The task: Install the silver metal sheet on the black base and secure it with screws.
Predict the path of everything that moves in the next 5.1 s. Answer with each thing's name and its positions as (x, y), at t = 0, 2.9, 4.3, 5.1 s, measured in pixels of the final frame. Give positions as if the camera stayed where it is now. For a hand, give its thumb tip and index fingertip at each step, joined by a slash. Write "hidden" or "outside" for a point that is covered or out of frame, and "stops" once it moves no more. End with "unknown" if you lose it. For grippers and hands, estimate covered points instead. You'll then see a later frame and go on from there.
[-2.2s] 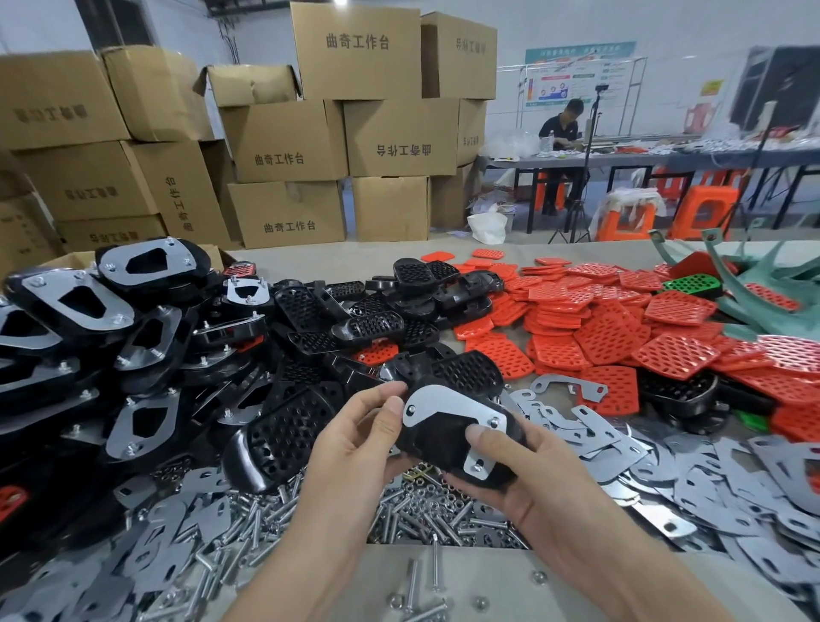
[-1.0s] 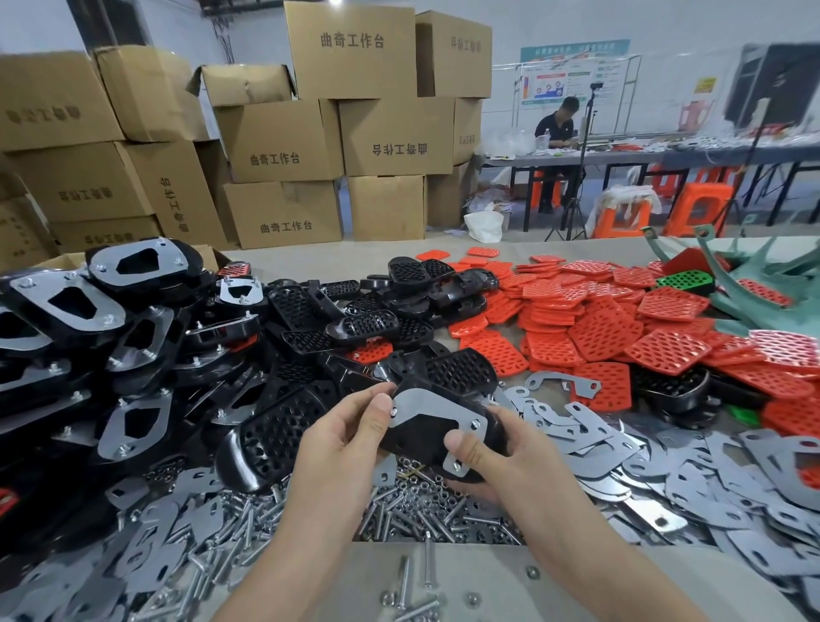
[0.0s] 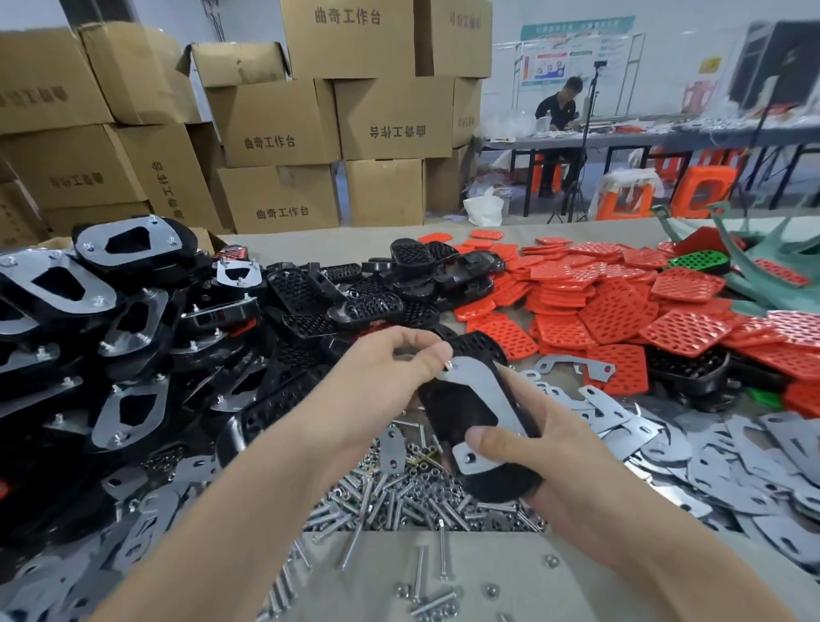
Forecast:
black plastic base: (477, 430) (658, 329) (535, 414) (520, 426)
L-shaped silver metal plate: (493, 400) (694, 307) (555, 398) (539, 414)
curved silver metal plate: hidden (523, 372) (443, 371) (477, 395)
left hand: (446, 345)/(446, 351) (524, 405)/(523, 376) (460, 398)/(469, 375) (499, 420)/(496, 417)
right hand: (464, 446)/(453, 371) (725, 290)/(673, 274) (569, 360)/(519, 360) (526, 388)/(496, 367)

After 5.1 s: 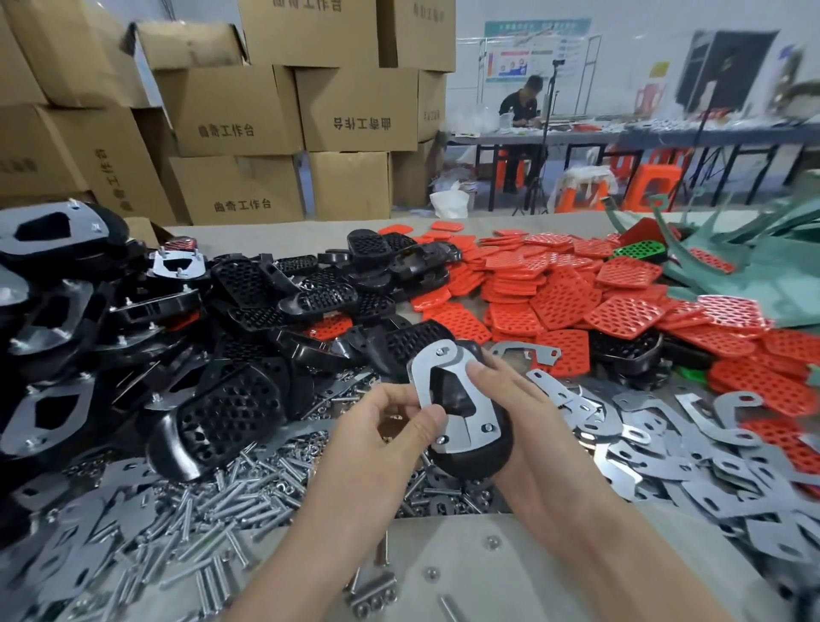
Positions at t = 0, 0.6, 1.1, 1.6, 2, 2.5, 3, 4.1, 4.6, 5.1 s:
black plastic base: (464, 410) (463, 413) (496, 398) (497, 395) (494, 397) (463, 407) (449, 413) (454, 418) stops
L-shaped silver metal plate: (482, 398) (483, 379) (521, 365) (523, 369) (518, 373) (480, 386) (454, 400) (465, 400) stops
curved silver metal plate: (422, 382) (429, 385) (479, 368) (477, 365) (470, 367) (429, 385) hidden hidden (409, 381) hidden
left hand: (442, 406)/(440, 402) (450, 408)/(443, 423) (360, 388)/(376, 390) (391, 402)/(387, 402) (383, 408)/(381, 426) (397, 370)/(395, 360) (428, 367)/(420, 377) (417, 376)/(445, 354) (432, 366)/(419, 339) (423, 378)/(445, 368)
right hand: (468, 372)/(442, 353) (439, 383)/(439, 365) (485, 377)/(462, 360) (474, 386)/(466, 357) (463, 388)/(470, 358) (424, 405)/(443, 359) (415, 427)/(418, 379) stops

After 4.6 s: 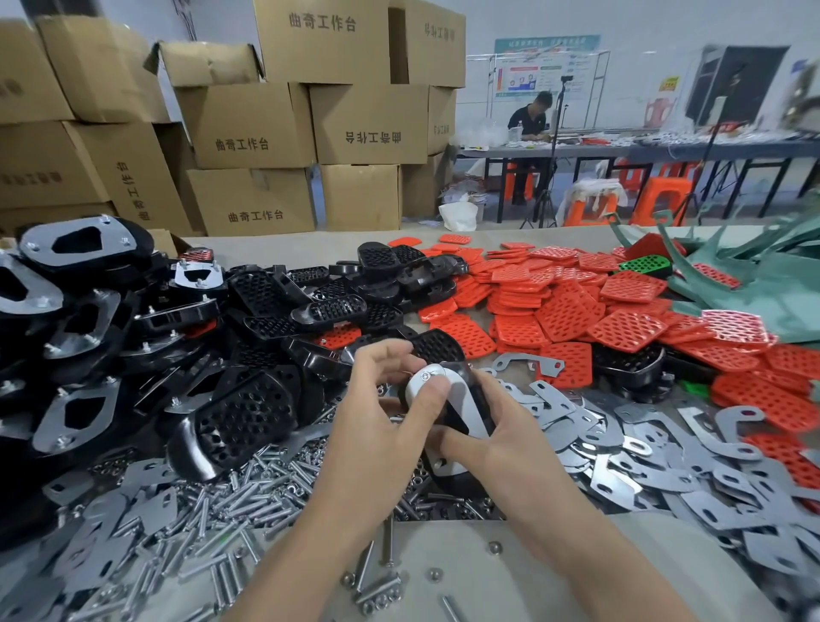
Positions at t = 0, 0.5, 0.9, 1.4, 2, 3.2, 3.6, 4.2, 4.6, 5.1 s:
black plastic base: (455, 426) (456, 426) (459, 422) (457, 424) (462, 402) (455, 404) (452, 406) (503, 401) (492, 389) (494, 385)
L-shaped silver metal plate: (468, 408) (467, 408) (471, 410) (466, 407) (458, 402) (449, 404) (447, 407) (523, 377) (518, 368) (521, 367)
curved silver metal plate: (415, 389) hidden hidden hidden hidden hidden hidden (477, 374) (472, 365) (479, 362)
small silver nut: (424, 380) (427, 380) (427, 380) (428, 381) hidden hidden hidden (501, 344) (502, 338) (508, 336)
left hand: (438, 374)/(425, 349) (429, 386)/(450, 377) (427, 421)/(468, 385) (436, 385)/(448, 376) (427, 371)/(430, 404) (411, 370)/(435, 397) (415, 370)/(420, 405) (426, 437)/(432, 421) (432, 436)/(424, 425) (411, 411)/(413, 422)
right hand: (420, 433)/(424, 386) (423, 431)/(427, 386) (426, 434)/(426, 383) (425, 438)/(424, 385) (435, 426)/(434, 359) (437, 428)/(435, 356) (440, 433)/(432, 355) (473, 393)/(490, 355) (476, 402)/(470, 361) (481, 402)/(469, 359)

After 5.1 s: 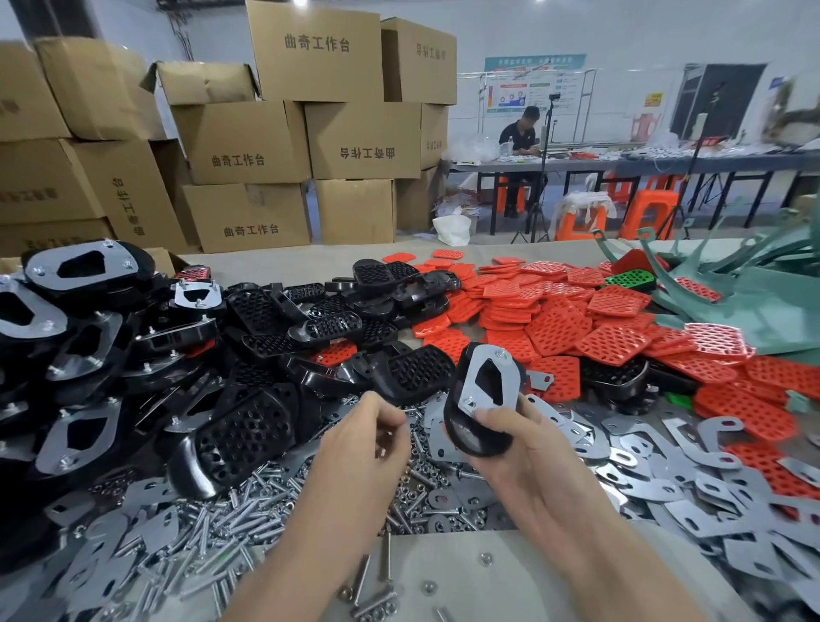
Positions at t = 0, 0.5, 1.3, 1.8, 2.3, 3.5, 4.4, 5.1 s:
black plastic base: (484, 400) (470, 403) (458, 406) (461, 406) (463, 403) (457, 414) (460, 417) (459, 422)
L-shaped silver metal plate: (510, 382) (492, 385) (478, 386) (482, 386) (485, 386) (478, 394) stops
curved silver metal plate: (470, 378) (450, 382) (435, 382) (438, 382) (441, 381) (434, 389) (440, 386) (437, 395)
small silver nut: (497, 353) (477, 352) (463, 354) (468, 355) (471, 352) (463, 362) (466, 366) (464, 370)
left hand: (406, 426)/(408, 438) (441, 418)/(443, 410) (435, 421)/(444, 414) (439, 425)/(444, 419) (437, 424)/(438, 389) (431, 408)/(459, 413) (440, 418)/(452, 405) (428, 409)/(455, 421)
right hand: (472, 417)/(461, 375) (447, 425)/(451, 374) (441, 427)/(443, 390) (441, 430)/(452, 384) (443, 429)/(456, 376) (438, 431)/(447, 393) (466, 413)/(452, 388) (463, 417)/(448, 392)

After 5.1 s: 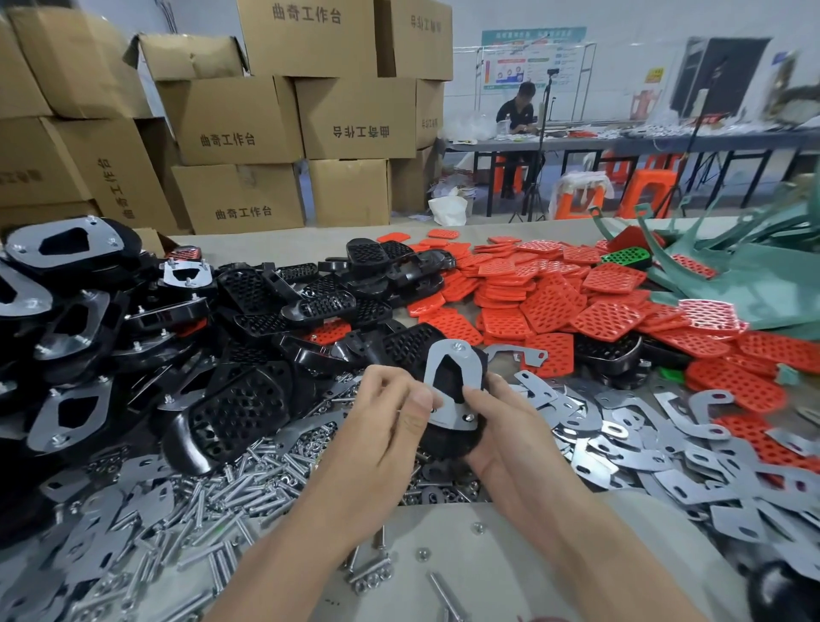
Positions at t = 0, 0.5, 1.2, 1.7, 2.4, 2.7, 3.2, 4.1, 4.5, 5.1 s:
black plastic base: (452, 398) (452, 397) (454, 395) (453, 379) (447, 374) (454, 370) (455, 371) (458, 358) (491, 364) (432, 363)
L-shaped silver metal plate: (471, 375) (472, 376) (472, 373) (465, 358) (449, 359) (457, 358) (457, 358) (463, 346) (516, 356) (445, 345)
curved silver metal plate: (430, 372) (430, 373) (430, 371) (423, 360) (416, 360) (421, 357) (423, 357) (425, 347) (473, 345) (405, 365)
small silver nut: (457, 346) (457, 347) (457, 345) (446, 331) (427, 333) (434, 330) (435, 330) (442, 317) (517, 327) (403, 326)
small silver nut: hidden (429, 407) hidden hidden hidden hidden hidden hidden (465, 367) (434, 392)
left hand: (420, 383)/(448, 396) (417, 382)/(441, 391) (439, 402)/(435, 399) (434, 404)/(422, 407) (428, 405)/(418, 416) (431, 403)/(426, 411) (429, 411)/(429, 404) (434, 396)/(428, 396) (417, 414)/(423, 410) (427, 419)/(423, 411)
right hand: (457, 393)/(442, 368) (456, 390)/(440, 368) (455, 386)/(447, 359) (453, 377)/(457, 338) (445, 378)/(454, 329) (452, 377)/(463, 325) (451, 380)/(463, 328) (456, 366)/(474, 311) (479, 384)/(482, 341) (456, 374)/(465, 343)

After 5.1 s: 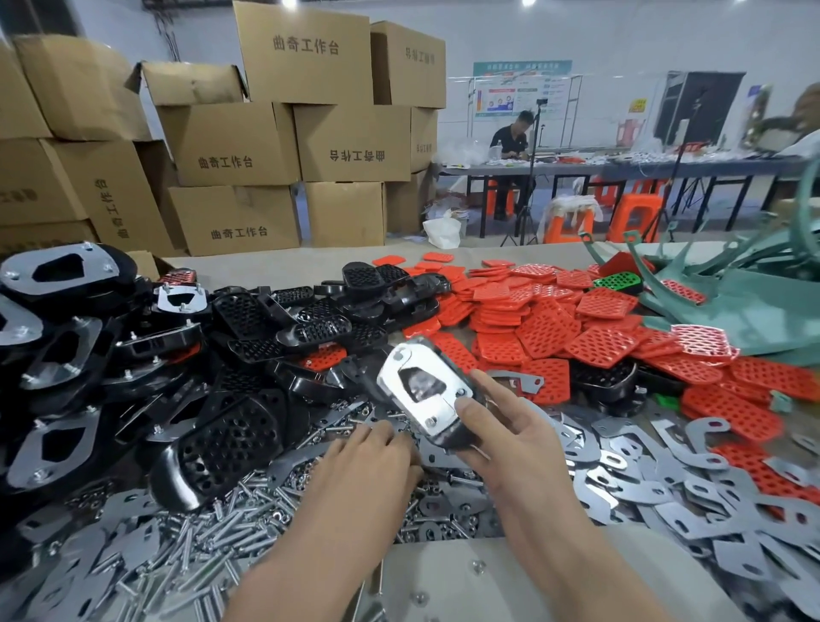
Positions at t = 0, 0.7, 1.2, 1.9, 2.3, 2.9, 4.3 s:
black plastic base: (429, 392) (434, 419) (436, 429) stops
L-shaped silver metal plate: (442, 375) (418, 389) hidden hidden hidden hidden hidden
curved silver metal plate: (401, 395) (432, 432) (416, 445) hidden hidden (426, 442) hidden
left hand: (424, 450)/(419, 441) (423, 417)/(440, 402) (409, 412)/(420, 401) (413, 415)/(420, 409) (419, 410)/(415, 411) (415, 413)/(419, 397) (423, 420)/(420, 414)
right hand: (453, 404)/(462, 372) (441, 418)/(447, 392) (425, 429)/(432, 400) (417, 432)/(426, 405) (419, 431)/(428, 413) (431, 418)/(441, 399) (423, 427)/(432, 402)

